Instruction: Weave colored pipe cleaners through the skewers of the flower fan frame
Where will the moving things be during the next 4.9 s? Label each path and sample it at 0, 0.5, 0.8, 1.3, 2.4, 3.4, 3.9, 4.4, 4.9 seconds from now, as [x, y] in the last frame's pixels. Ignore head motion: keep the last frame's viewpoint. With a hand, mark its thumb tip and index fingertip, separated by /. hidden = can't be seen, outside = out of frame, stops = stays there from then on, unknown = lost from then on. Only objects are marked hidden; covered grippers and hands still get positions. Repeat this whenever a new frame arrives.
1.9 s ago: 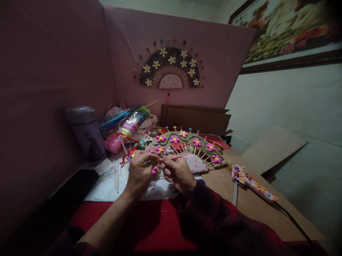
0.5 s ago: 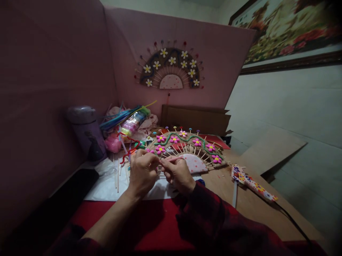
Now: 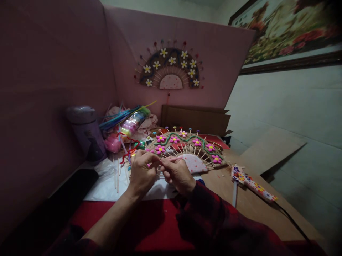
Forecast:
pink pipe cleaner: [168, 159] [168, 158] [168, 160] [168, 161] [166, 157] [160, 158] [160, 160] stops
right hand: [162, 157]/[163, 164] [166, 153]/[165, 161] [161, 158]/[163, 165] [161, 159]/[163, 164] [164, 157]/[164, 161] [165, 159]/[162, 159] [164, 161]/[161, 163] [161, 162]/[160, 164] [161, 164]/[162, 169]

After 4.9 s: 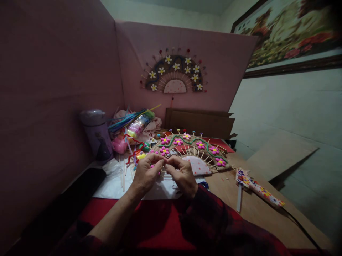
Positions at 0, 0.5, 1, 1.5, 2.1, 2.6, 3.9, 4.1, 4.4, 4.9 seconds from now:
left hand: [166, 160]/[165, 161] [166, 159]/[165, 161] [164, 160]/[165, 164] [163, 160]/[164, 163] [163, 162]/[165, 164] [164, 161]/[166, 162] [169, 167]/[165, 170] [168, 162]/[163, 167] [166, 162]/[162, 166] [166, 161]/[162, 164]

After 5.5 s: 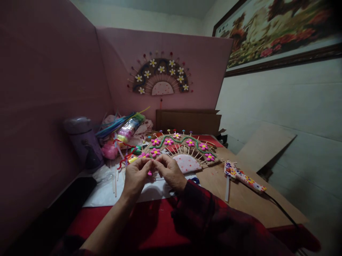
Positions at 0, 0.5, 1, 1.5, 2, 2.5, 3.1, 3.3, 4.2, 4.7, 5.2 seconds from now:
pink pipe cleaner: [153, 161] [155, 161] [153, 162] [153, 161] [154, 164] [153, 161] [158, 165] [155, 163] [154, 165] [156, 161] [156, 165]
left hand: [154, 161]/[154, 163] [156, 162]/[156, 164] [156, 161]/[155, 164] [155, 161]/[154, 164] [156, 166]/[157, 168] [156, 161]/[155, 164] [160, 164]/[159, 166] [157, 162]/[157, 165] [154, 162]/[152, 166] [152, 164]/[156, 162] [153, 168]/[158, 169]
right hand: [154, 160]/[156, 166] [156, 162]/[157, 167] [156, 161]/[157, 166] [155, 162]/[157, 167] [157, 166]/[157, 169] [155, 159]/[157, 163] [157, 162]/[160, 164] [156, 161]/[158, 164] [154, 165]/[157, 168] [156, 162]/[157, 165] [159, 167]/[157, 170]

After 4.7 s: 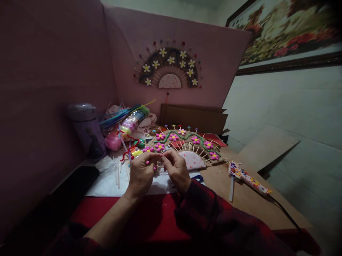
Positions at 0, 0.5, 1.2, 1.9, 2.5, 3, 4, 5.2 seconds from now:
pink pipe cleaner: [161, 155] [162, 159] [159, 157] [160, 158] [158, 162] [158, 159] stops
left hand: [158, 158]/[161, 156] [158, 162]/[164, 163] [161, 158]/[160, 159] [162, 158]/[160, 159] [161, 161]/[157, 162] [162, 159]/[158, 161] [163, 159]/[158, 163] [161, 159]/[161, 159]
right hand: [162, 157]/[162, 159] [164, 162]/[162, 164] [164, 161]/[158, 162] [160, 158]/[162, 160] [156, 161]/[160, 163] [159, 159]/[161, 160] stops

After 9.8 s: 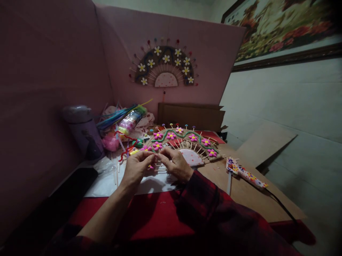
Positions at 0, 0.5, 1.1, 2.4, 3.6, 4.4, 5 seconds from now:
pink pipe cleaner: [157, 155] [156, 157] [157, 157] [157, 160] [156, 162] [156, 155] [154, 159]
left hand: [159, 155]/[157, 157] [160, 157]/[158, 158] [161, 159]/[158, 162] [160, 161]/[156, 165] [157, 164]/[157, 168] [158, 156]/[157, 154] [155, 155]/[157, 159]
right hand: [159, 156]/[159, 161] [158, 156]/[158, 161] [159, 157]/[160, 162] [159, 161]/[160, 166] [158, 164]/[160, 169] [156, 156]/[160, 163] [155, 161]/[154, 157]

